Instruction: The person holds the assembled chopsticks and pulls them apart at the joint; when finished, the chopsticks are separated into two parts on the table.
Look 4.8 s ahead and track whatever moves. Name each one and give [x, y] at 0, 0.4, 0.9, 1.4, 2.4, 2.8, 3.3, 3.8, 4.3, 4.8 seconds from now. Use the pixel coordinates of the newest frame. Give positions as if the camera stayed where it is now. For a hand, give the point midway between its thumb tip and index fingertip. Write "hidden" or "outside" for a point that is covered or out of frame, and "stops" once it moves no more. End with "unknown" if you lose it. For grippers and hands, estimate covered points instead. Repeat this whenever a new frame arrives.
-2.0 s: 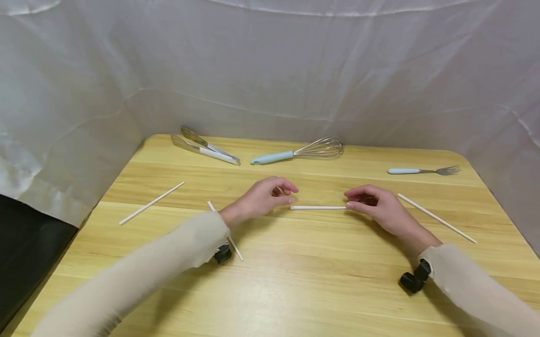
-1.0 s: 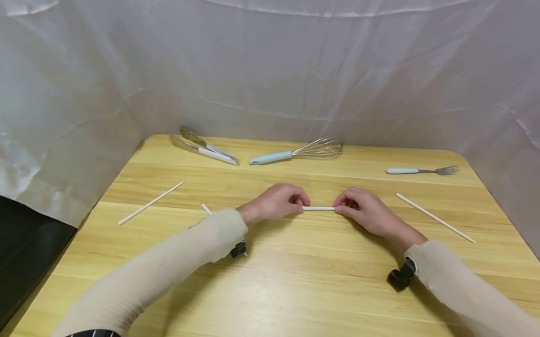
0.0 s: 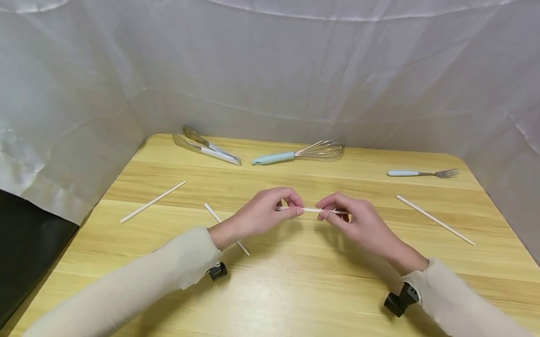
white chopstick handle half: [294, 209] [291, 214] [289, 215] [288, 215] [245, 193] [245, 195] [244, 202] [237, 196] stops
white chopstick tip half: [331, 212] [329, 216] [325, 217] [323, 217] [373, 204] [374, 211] [373, 217] [379, 216] [384, 214] [384, 214]
left hand: [305, 211] [299, 216] [296, 218] [295, 218] [256, 195] [254, 196] [252, 202] [245, 197] [242, 196] [240, 193]
right hand: [320, 212] [315, 216] [312, 219] [309, 219] [363, 204] [365, 209] [366, 216] [373, 215] [379, 213] [379, 213]

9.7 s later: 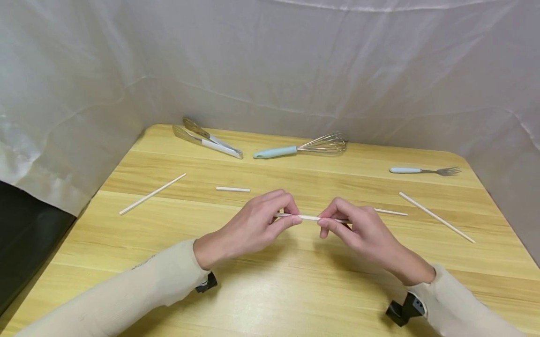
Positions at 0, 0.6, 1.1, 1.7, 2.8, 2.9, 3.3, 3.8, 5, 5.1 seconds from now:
white chopstick handle half: [293, 216] [292, 217] [242, 191] [231, 190] [228, 198] [230, 198] stops
white chopstick tip half: [332, 220] [331, 221] [360, 217] [389, 212] [388, 223] stops
white chopstick handle half: [418, 205] [418, 205] [418, 205] [418, 205] [418, 205] [418, 205] [418, 205] [418, 205] [422, 194] [416, 191]
white chopstick tip half: [456, 229] [456, 229] [456, 229] [456, 229] [456, 229] [456, 229] [456, 229] hidden [458, 219] [453, 217]
left hand: [300, 221] [299, 221] [257, 197] [237, 192] [233, 199] stops

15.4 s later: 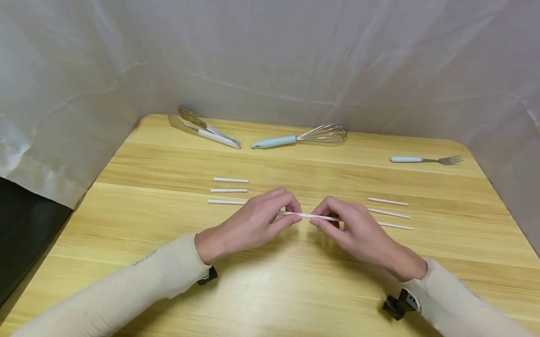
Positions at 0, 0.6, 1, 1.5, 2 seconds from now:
white chopstick handle half: [292, 213] [291, 216] [234, 196] [226, 205] hidden
white chopstick tip half: [330, 218] [329, 221] [369, 211] [390, 224] hidden
left hand: [300, 217] [290, 217] [248, 199] [236, 206] unknown
right hand: [315, 221] [319, 221] [362, 212] [382, 226] unknown

